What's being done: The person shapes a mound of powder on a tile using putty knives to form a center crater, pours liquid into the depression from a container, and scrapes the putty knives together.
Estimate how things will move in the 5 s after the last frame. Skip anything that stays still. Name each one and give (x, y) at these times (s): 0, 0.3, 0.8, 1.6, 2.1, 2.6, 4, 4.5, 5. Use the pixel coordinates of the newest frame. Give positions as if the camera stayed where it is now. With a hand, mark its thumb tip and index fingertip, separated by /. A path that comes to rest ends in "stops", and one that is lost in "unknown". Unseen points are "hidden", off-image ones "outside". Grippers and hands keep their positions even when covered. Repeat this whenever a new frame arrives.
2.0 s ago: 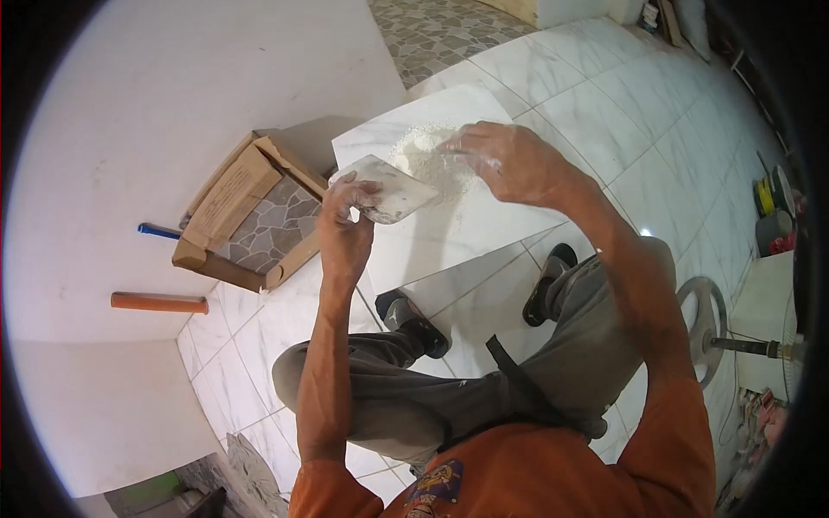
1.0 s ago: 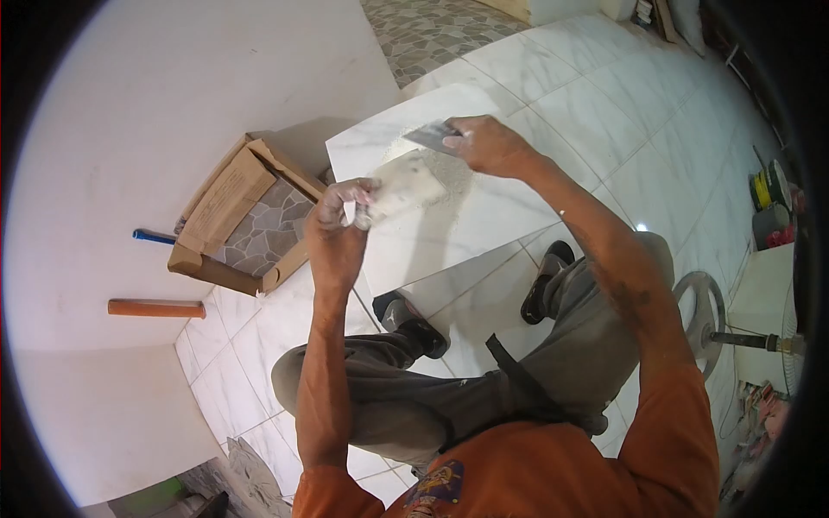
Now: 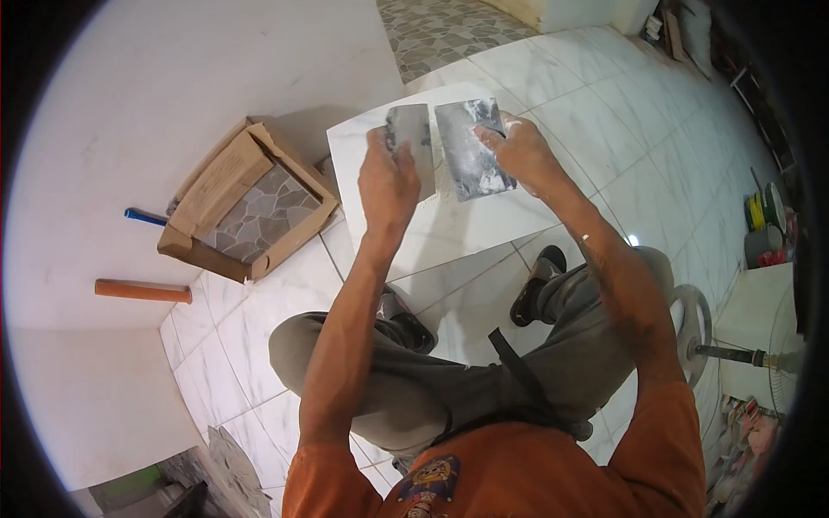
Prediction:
light gray putty knife: (411, 148) (409, 158) (455, 139) (459, 125) (420, 127) (398, 148) (428, 124) (434, 128) (422, 136)
dark stained putty knife: (474, 149) (477, 141) (481, 142) (490, 167) (510, 151) (500, 116) (456, 156) (464, 157) (477, 160)
left hand: (405, 147)/(390, 135) (381, 143)/(374, 144) (448, 170)/(444, 140) (457, 171)/(457, 140) (419, 154)/(411, 139) (388, 155)/(372, 147) (438, 140)/(426, 137) (440, 143)/(430, 142) (427, 148)/(413, 144)
right hand: (477, 129)/(483, 130) (479, 120)/(476, 129) (473, 135)/(462, 151) (469, 147)/(460, 152) (506, 138)/(480, 150) (535, 122)/(510, 119) (454, 155)/(461, 158) (462, 152)/(465, 157) (480, 145)/(480, 145)

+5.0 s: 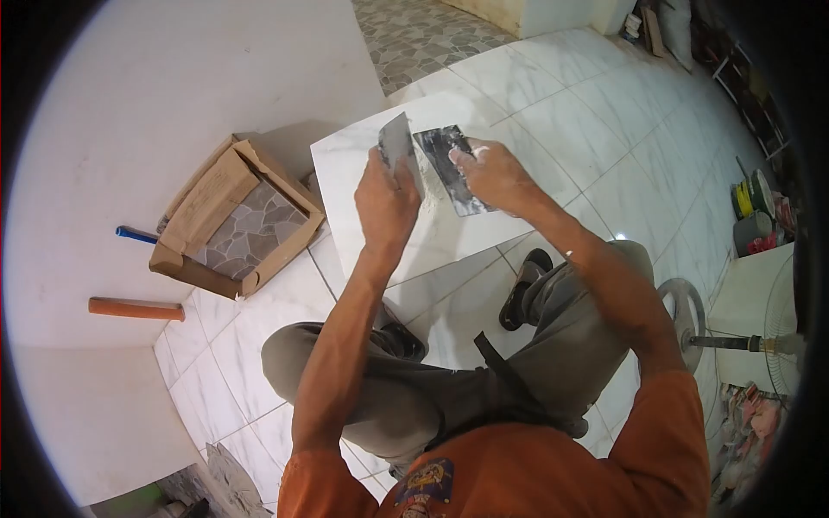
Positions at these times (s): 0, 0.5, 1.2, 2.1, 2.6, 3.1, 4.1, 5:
light gray putty knife: (399, 149) (407, 162) (414, 176) (393, 150) (370, 163) (377, 151) (371, 143) (330, 144)
dark stained putty knife: (453, 170) (473, 126) (448, 150) (424, 147) (446, 158) (457, 145) (444, 147) (382, 170)
left hand: (404, 161)/(390, 157) (389, 181)/(395, 167) (386, 192)/(404, 176) (376, 161)/(378, 148) (358, 165)/(354, 148) (358, 157)/(358, 141) (366, 144)/(355, 134) (317, 134)/(315, 134)
right hand: (455, 155)/(456, 154) (496, 127)/(490, 107) (475, 158)/(458, 153) (452, 146)/(435, 145) (460, 163)/(457, 147) (450, 124)/(461, 112) (433, 126)/(450, 107) (414, 192)/(403, 174)

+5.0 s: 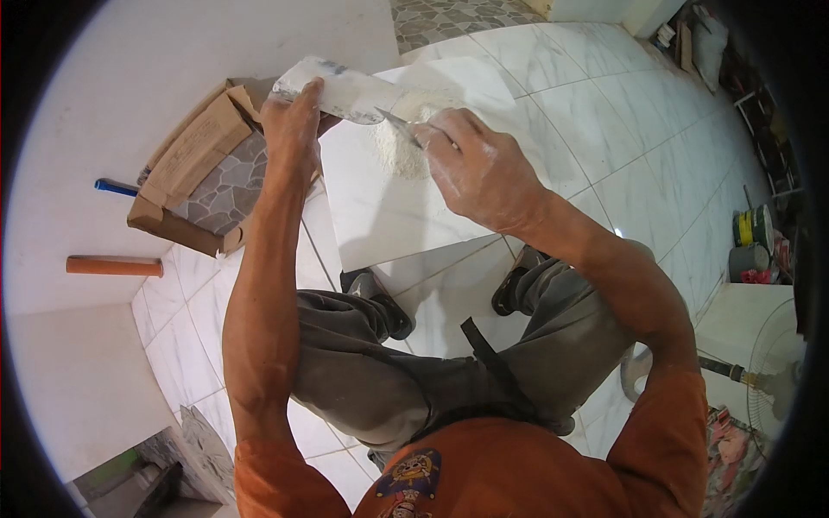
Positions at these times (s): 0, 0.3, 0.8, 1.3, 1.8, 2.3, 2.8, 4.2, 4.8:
light gray putty knife: (337, 91) (342, 91) (346, 82) (349, 70) (359, 87) (367, 85) (386, 67) (320, 108) (322, 106)
dark stained putty knife: (400, 127) (394, 136) (395, 134) (393, 133) (410, 100) (470, 99) (469, 109) (429, 108) (442, 113)
left hand: (323, 77)/(321, 79) (330, 77)/(326, 77) (331, 68)/(329, 62) (337, 63)/(323, 55) (349, 79)/(335, 70) (354, 75)/(342, 65) (381, 67)/(354, 53) (315, 99)/(287, 82) (318, 98)/(294, 82)
right hand: (436, 159)/(426, 135) (429, 164)/(418, 141) (423, 164)/(413, 134) (417, 163)/(406, 133) (434, 133)/(426, 109) (473, 77)/(473, 95) (477, 109)/(458, 129) (461, 108)/(434, 101) (471, 111)/(451, 103)

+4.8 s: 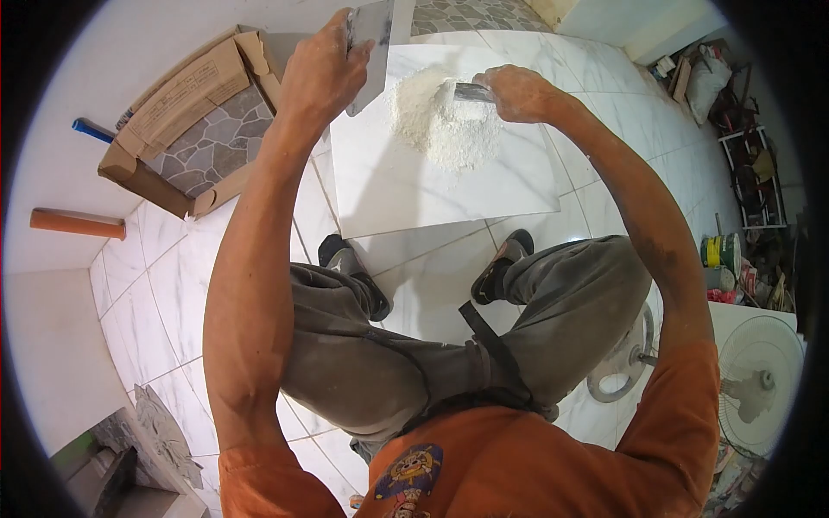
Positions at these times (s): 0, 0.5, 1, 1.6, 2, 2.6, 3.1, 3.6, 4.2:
dark stained putty knife: (474, 92) (470, 90) (465, 106) (453, 96) (464, 103) (466, 107) (451, 119) (493, 113) (495, 90)
right hand: (505, 96)/(484, 84) (494, 98)/(480, 87) (495, 107)/(477, 101) (460, 97)/(454, 88) (492, 101)/(474, 99) (510, 102)/(489, 104) (491, 118)/(469, 121) (491, 103)/(479, 84) (496, 77)/(488, 63)

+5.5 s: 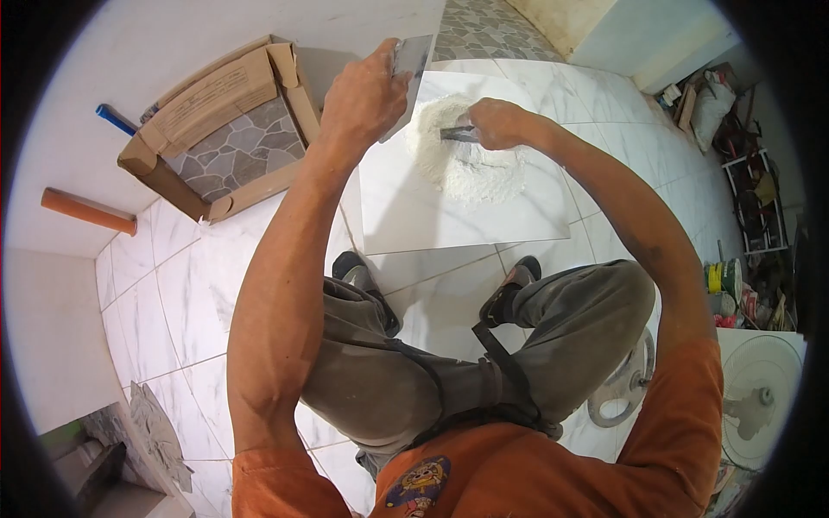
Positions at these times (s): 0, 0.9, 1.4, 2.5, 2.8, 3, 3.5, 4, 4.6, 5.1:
dark stained putty knife: (460, 133) (491, 143) (484, 128) (483, 137) (490, 140) (466, 137) (478, 121) (502, 143) (499, 154) (512, 155)
left hand: (403, 75)/(391, 47) (410, 76)/(391, 53) (415, 75)/(395, 51) (407, 77)/(389, 53) (410, 76)/(391, 53) (412, 77)/(392, 52) (413, 77)/(394, 54) (415, 80)/(395, 53) stops
right hand: (489, 135)/(469, 129) (520, 151)/(509, 143) (499, 133)/(493, 127) (479, 121)/(484, 117) (480, 124)/(483, 118) (475, 138)/(470, 130) (501, 116)/(493, 116) (534, 136)/(514, 137) (498, 150)/(500, 144) (503, 144)/(501, 138)

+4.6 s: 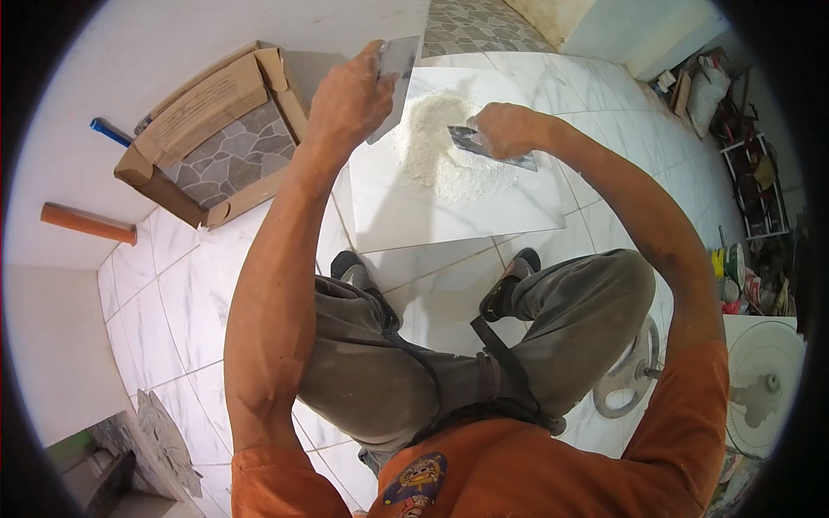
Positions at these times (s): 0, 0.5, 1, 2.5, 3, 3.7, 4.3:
dark stained putty knife: (487, 146) (501, 147) (471, 132) (472, 119) (475, 138) stops
right hand: (486, 142)/(488, 136) (491, 136)/(489, 129) (471, 112)/(476, 107) (486, 109)/(481, 108) (507, 139)/(507, 137) (476, 117)/(485, 116) (471, 119)/(473, 112)

